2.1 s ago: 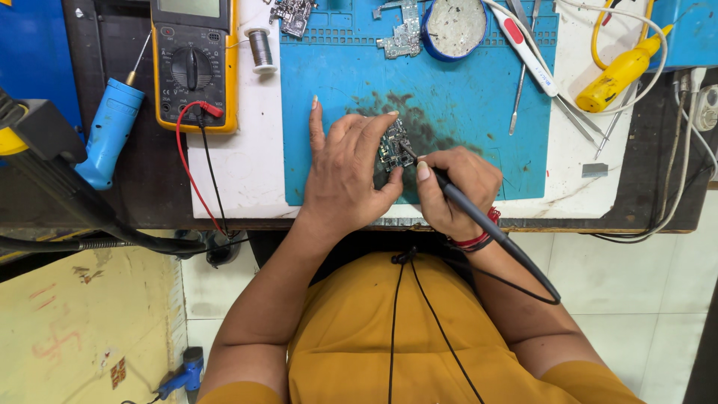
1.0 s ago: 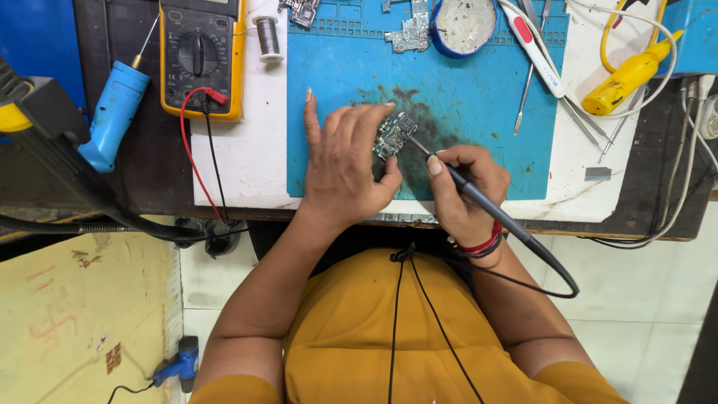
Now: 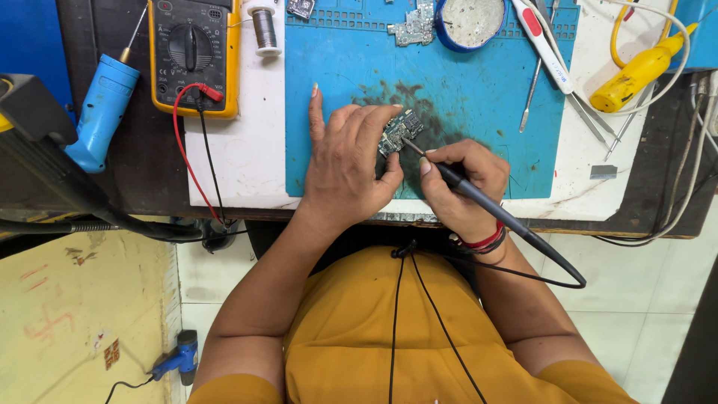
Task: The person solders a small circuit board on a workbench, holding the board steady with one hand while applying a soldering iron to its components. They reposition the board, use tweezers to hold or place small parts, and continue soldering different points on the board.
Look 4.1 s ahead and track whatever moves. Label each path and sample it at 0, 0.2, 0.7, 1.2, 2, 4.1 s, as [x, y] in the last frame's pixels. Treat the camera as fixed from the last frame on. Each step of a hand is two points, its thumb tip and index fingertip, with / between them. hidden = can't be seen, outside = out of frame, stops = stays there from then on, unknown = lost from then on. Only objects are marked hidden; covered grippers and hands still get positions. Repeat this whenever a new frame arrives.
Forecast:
grey soldering iron: [476, 194] [475, 194] [476, 194] [474, 195] [485, 185] [468, 179]
right hand: [427, 159]/[435, 156] [427, 158]/[434, 155] [425, 159]/[433, 156] [424, 159]/[432, 154] [443, 149]/[450, 143] [425, 142]/[432, 132]

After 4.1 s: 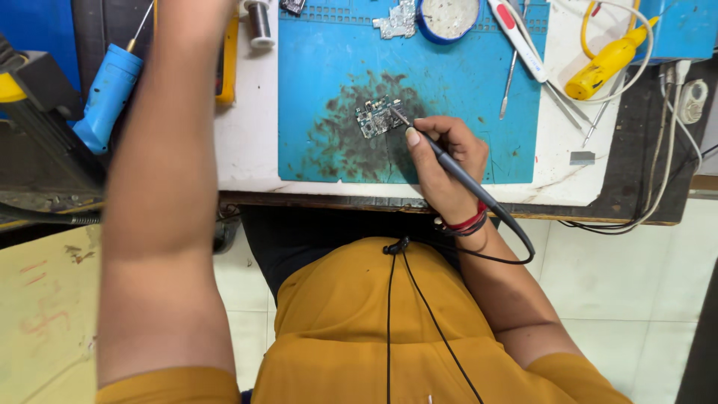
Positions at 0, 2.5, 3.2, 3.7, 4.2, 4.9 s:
grey soldering iron: [454, 168] [550, 137] [439, 199] [459, 179] [452, 179] [451, 165]
metal tweezers: [568, 104] [559, 92] [404, 186] [264, 74] [275, 73] [266, 81]
right hand: [413, 133]/[419, 124] [581, 120]/[580, 104] [419, 185]/[439, 173] [436, 147]/[438, 117] [427, 143]/[428, 115] [426, 133]/[448, 103]

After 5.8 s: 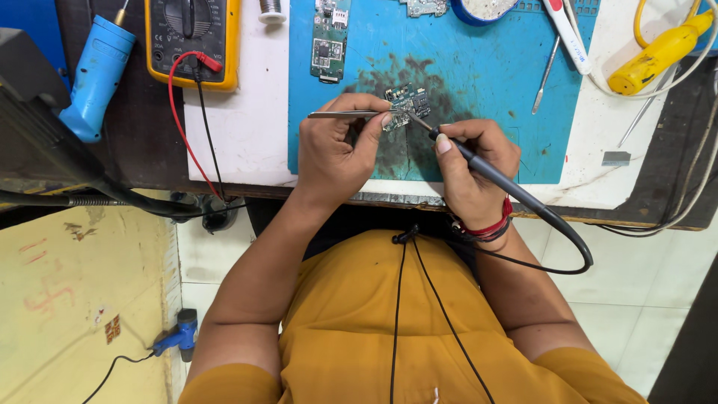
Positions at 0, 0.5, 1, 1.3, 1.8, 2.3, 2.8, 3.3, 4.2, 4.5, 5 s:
metal tweezers: [353, 114] [353, 114] [354, 116] [354, 115] [354, 115] [354, 113] [353, 111] [352, 111] [333, 112] [235, 138] [234, 134]
left hand: [385, 114]/[385, 108] [385, 115]/[384, 107] [386, 116]/[385, 108] [385, 115]/[385, 109] [385, 114]/[385, 107] [384, 112]/[385, 108] [383, 111]/[384, 106] [383, 111]/[383, 106] [365, 111]/[362, 102] [267, 124]/[258, 117] [264, 112]/[253, 100]

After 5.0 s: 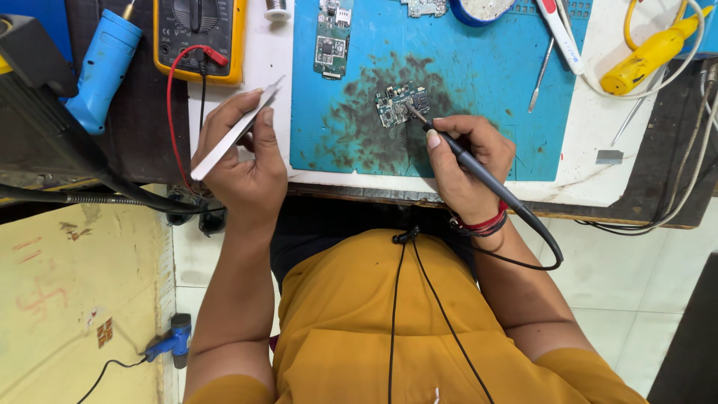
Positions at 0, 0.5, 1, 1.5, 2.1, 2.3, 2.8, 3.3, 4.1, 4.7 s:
grey soldering iron: [469, 162] [468, 163] [433, 144] [459, 138] [580, 301] [594, 367] [591, 273] [479, 159] [465, 167] [465, 166]
metal tweezers: [237, 130] [322, 174] [316, 166] [282, 152] [305, 134] [304, 150] [317, 141] [344, 107] stops
left hand: [266, 109]/[256, 96] [314, 157]/[318, 138] [338, 142]/[326, 127] [315, 140]/[314, 126] [331, 127]/[327, 113] [332, 137]/[325, 123] [345, 131]/[340, 113] [373, 106]/[370, 98] [378, 109]/[373, 104] [377, 109]/[372, 105]
right hand: [436, 133]/[440, 125] [434, 136]/[440, 127] [387, 132]/[441, 81] [419, 139]/[455, 86] [530, 317]/[504, 353] [536, 339]/[489, 352] [524, 247]/[436, 274] [437, 134]/[444, 131] [427, 135]/[435, 133] [426, 135]/[435, 134]

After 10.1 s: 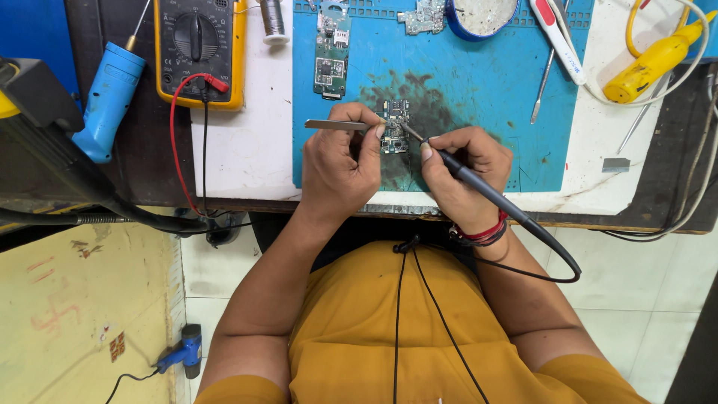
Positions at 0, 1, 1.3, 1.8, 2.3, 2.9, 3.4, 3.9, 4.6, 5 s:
grey soldering iron: [469, 177] [422, 175] [416, 176] [482, 173] [482, 173] [478, 172] stops
right hand: [428, 147]/[437, 145] [391, 155]/[405, 118] [388, 159]/[402, 116] [439, 134]/[446, 111] [438, 146]/[439, 146] stops

